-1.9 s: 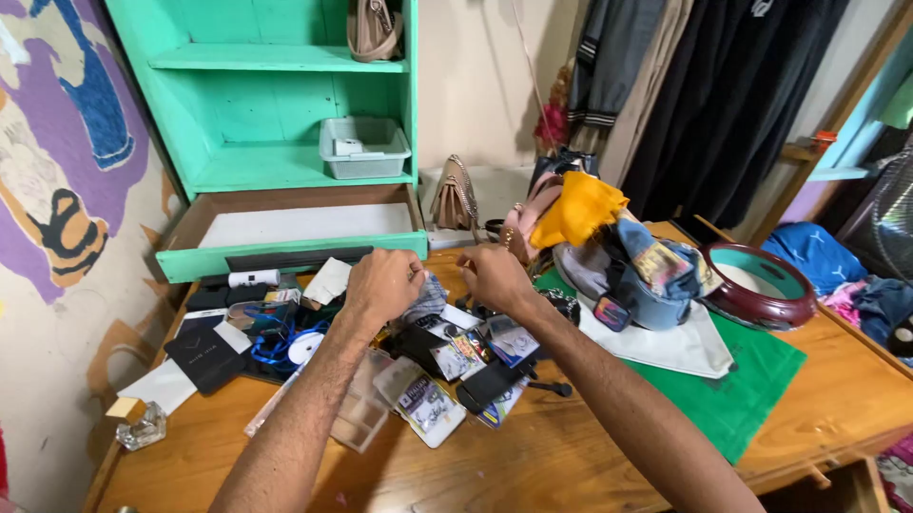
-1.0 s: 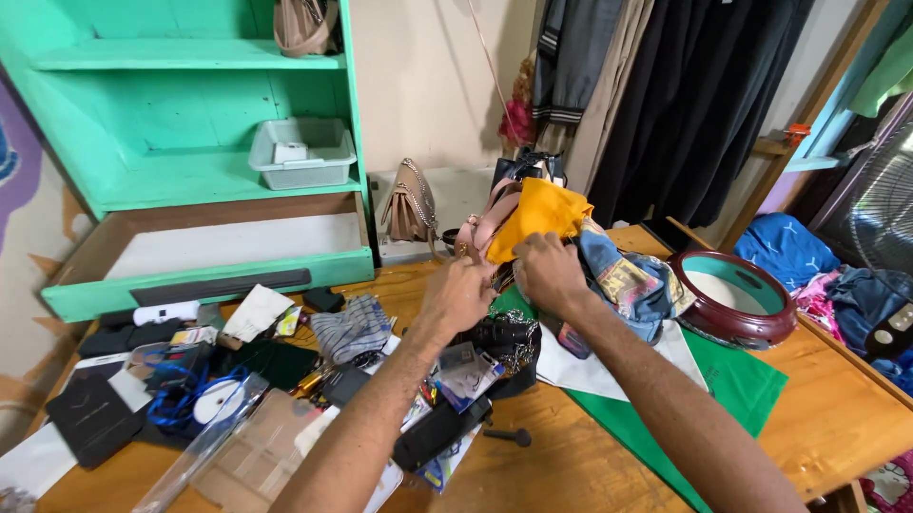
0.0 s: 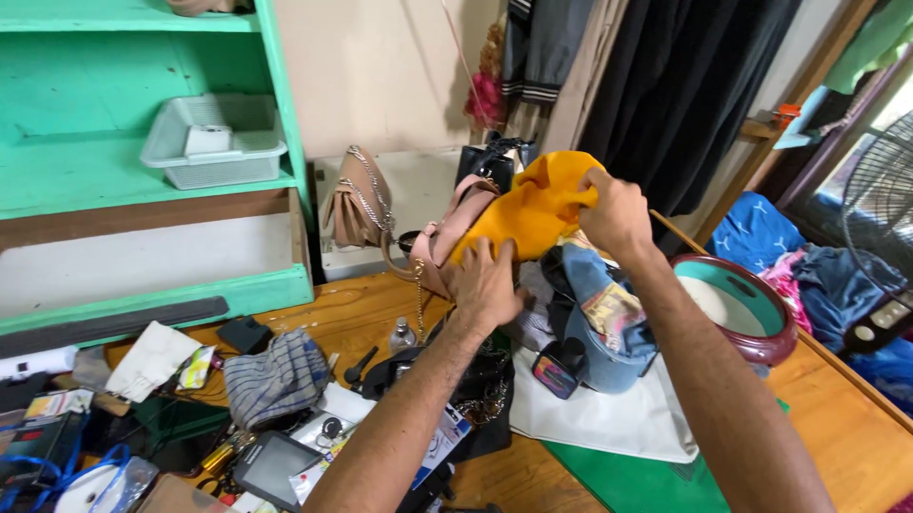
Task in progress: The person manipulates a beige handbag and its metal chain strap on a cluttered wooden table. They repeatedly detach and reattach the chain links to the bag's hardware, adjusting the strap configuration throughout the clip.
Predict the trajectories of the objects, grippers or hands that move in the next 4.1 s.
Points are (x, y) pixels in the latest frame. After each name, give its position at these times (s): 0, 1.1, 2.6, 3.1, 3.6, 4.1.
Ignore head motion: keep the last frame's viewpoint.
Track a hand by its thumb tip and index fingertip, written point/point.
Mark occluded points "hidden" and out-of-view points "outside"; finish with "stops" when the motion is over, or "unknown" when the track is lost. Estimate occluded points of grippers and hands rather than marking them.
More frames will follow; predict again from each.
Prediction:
yellow cloth bag: (535, 207) (543, 232) (508, 248) stops
left hand: (525, 292)/(509, 245) (532, 320)/(531, 314) (377, 226)/(361, 201) (329, 208)/(322, 178) (341, 224)/(334, 200) (343, 231)/(337, 208)
right hand: (581, 208)/(583, 189) (532, 279)/(518, 234) (421, 209)/(427, 194) (341, 201)/(350, 173) (346, 217)/(343, 183) (362, 201)/(355, 189)

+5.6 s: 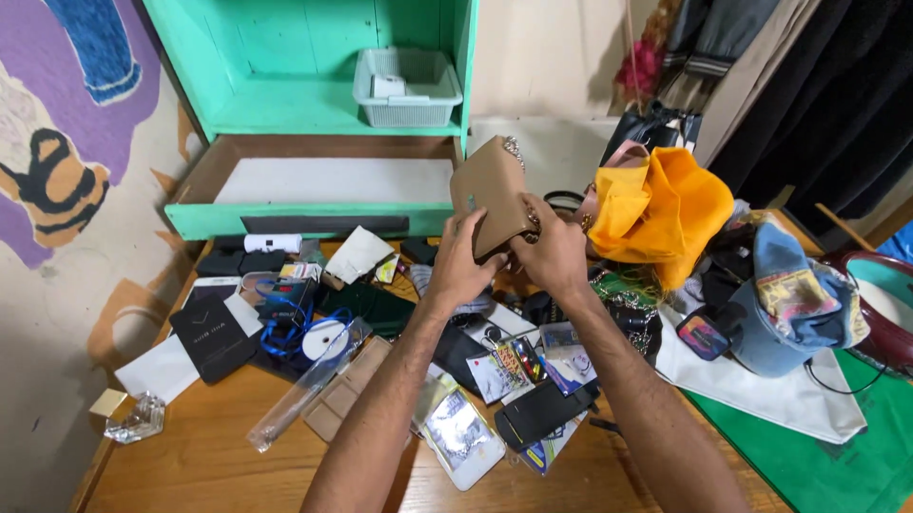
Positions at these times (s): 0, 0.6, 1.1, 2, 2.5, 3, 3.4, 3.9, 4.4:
beige handbag with chain strap: (492, 195) (520, 208) (503, 215) (514, 208) (526, 216) (522, 217) (527, 222) (518, 222) (525, 226)
left hand: (502, 256)/(483, 209) (520, 252)/(504, 216) (511, 259)/(488, 222) (529, 235)/(535, 203) (524, 224)/(521, 217) (512, 217)/(513, 212) (523, 220)/(517, 214) (500, 212)/(498, 209) (508, 215)/(506, 212)
right hand: (517, 235)/(524, 191) (527, 234)/(535, 201) (513, 246)/(516, 203) (543, 210)/(535, 201) (556, 248)/(554, 241) (559, 245)/(548, 233) (559, 268)/(544, 253) (562, 243)/(560, 225) (582, 197)/(574, 181)

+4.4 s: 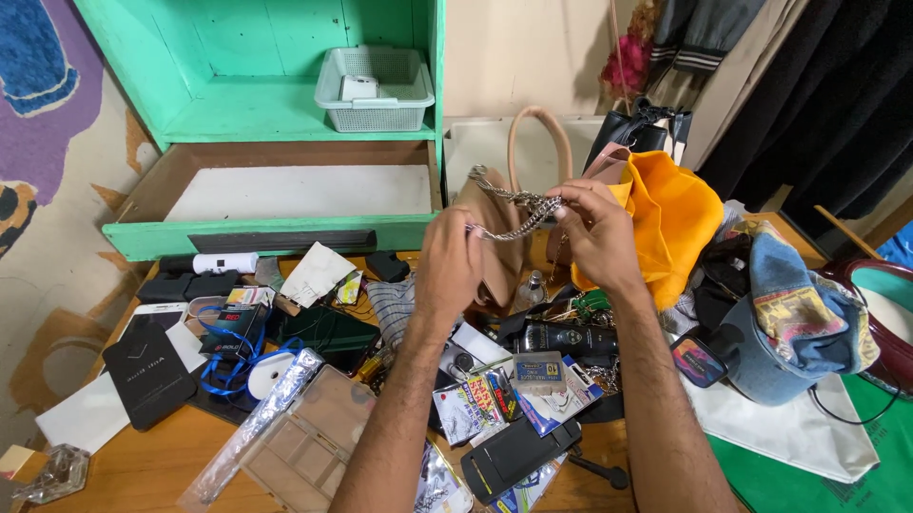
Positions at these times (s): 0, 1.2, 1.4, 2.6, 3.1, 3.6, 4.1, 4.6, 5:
beige handbag with chain strap: (495, 242) (490, 261) (490, 262) (485, 260) (493, 262) (487, 246) (490, 249) (486, 244) (493, 256)
left hand: (477, 230)/(474, 227) (502, 230)/(487, 187) (504, 227)/(486, 184) (489, 218)/(475, 201) (504, 225)/(479, 193) (544, 242)/(494, 193) (522, 258)/(526, 241) (525, 283)/(518, 258) (480, 227)/(480, 216)
right hand: (557, 210)/(547, 193) (518, 226)/(509, 186) (523, 221)/(514, 196) (504, 258)/(496, 208) (531, 253)/(517, 212) (545, 259)/(529, 181) (534, 278)/(521, 200) (539, 246)/(530, 197) (570, 203)/(574, 166)

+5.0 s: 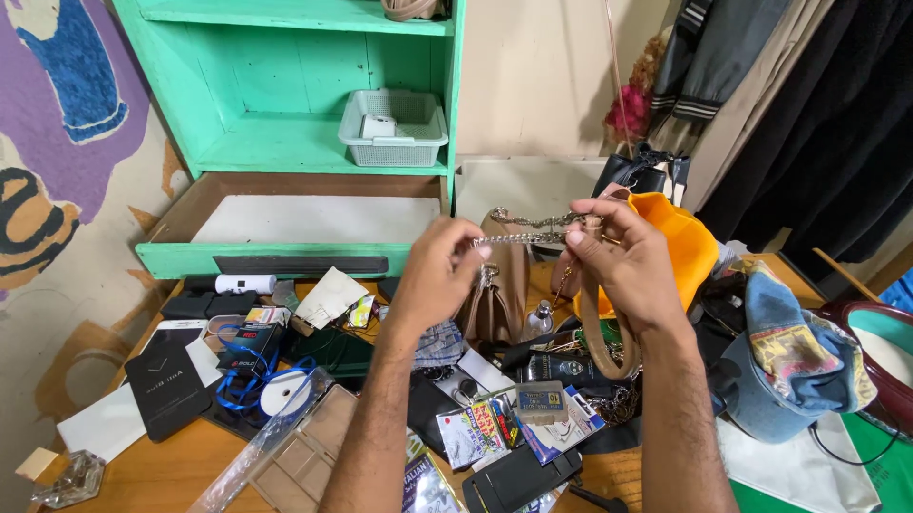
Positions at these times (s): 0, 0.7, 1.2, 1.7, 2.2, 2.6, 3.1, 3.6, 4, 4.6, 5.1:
left hand: (488, 255)/(488, 245) (503, 262)/(502, 261) (481, 246)/(482, 254) (482, 241)/(488, 237) (481, 244)/(483, 248) (518, 276)/(521, 269) (514, 260)/(515, 250) (502, 252)/(506, 236) (509, 248)/(525, 221) (503, 256)/(506, 236) (512, 258)/(510, 245)
right hand: (571, 236)/(575, 202) (585, 231)/(582, 205) (572, 236)/(563, 218) (563, 254)/(566, 213) (557, 246)/(565, 204) (555, 234)/(562, 200) (529, 245)/(525, 207) (534, 241)/(523, 213) (529, 248)/(532, 204) (527, 249)/(525, 215) (537, 243)/(531, 232)

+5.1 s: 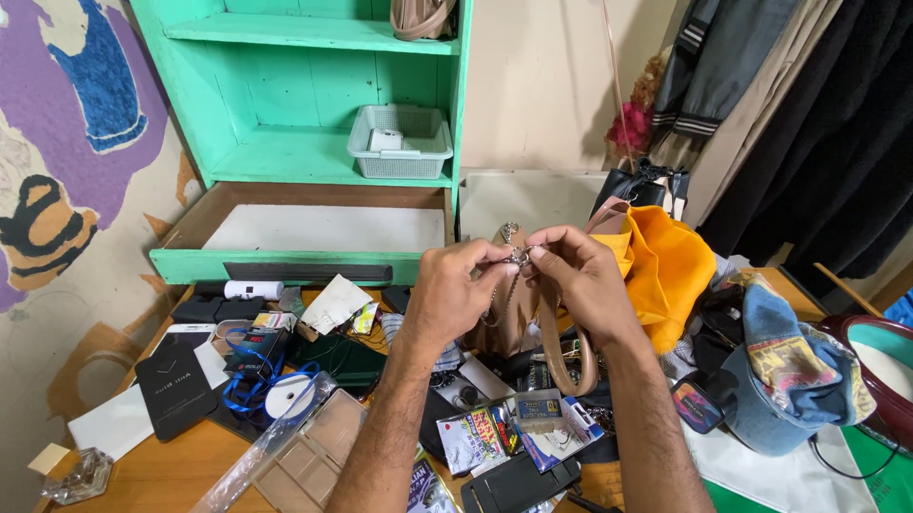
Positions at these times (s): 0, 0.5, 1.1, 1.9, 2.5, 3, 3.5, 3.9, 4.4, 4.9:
left hand: (511, 268)/(509, 255) (448, 218)/(448, 192) (493, 250)/(503, 225) (488, 281)/(467, 286) (464, 257)/(474, 266) (447, 229)/(459, 235) (514, 303)/(481, 190) (505, 300)/(486, 209) (508, 281)/(474, 193) (416, 220)/(420, 181)
right hand: (535, 253)/(530, 243) (560, 248)/(561, 226) (544, 262)/(534, 249) (542, 246)/(537, 243) (540, 252)/(535, 245) (524, 266)/(520, 266) (531, 249)/(529, 259) (529, 247)/(524, 248) (534, 273)/(531, 237) (503, 279)/(504, 246)

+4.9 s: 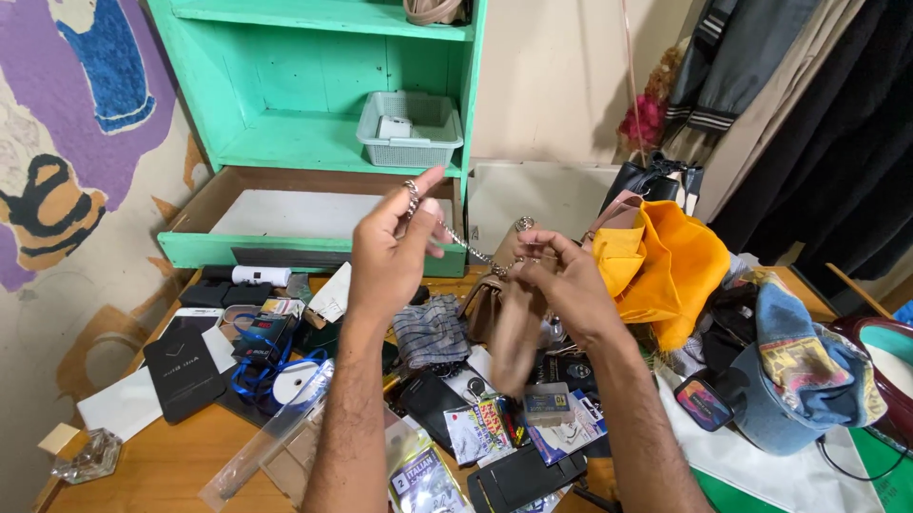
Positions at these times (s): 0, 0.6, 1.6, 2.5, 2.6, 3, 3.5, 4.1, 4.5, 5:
left hand: (431, 208)/(436, 168) (391, 231)/(394, 174) (374, 211)/(382, 178) (502, 226)/(513, 203) (501, 229)/(509, 210) (537, 331)/(515, 339) (494, 309)/(487, 261) (504, 281)/(503, 245) (487, 289)/(476, 272) (466, 285)/(461, 284)
right hand: (516, 271)/(518, 237) (492, 278)/(500, 247) (515, 290)/(520, 272) (500, 294)/(493, 304) (539, 261)/(527, 266) (600, 219)/(593, 215) (639, 232)/(653, 173) (701, 188)/(686, 175) (599, 177)/(593, 169) (541, 172)/(531, 173)

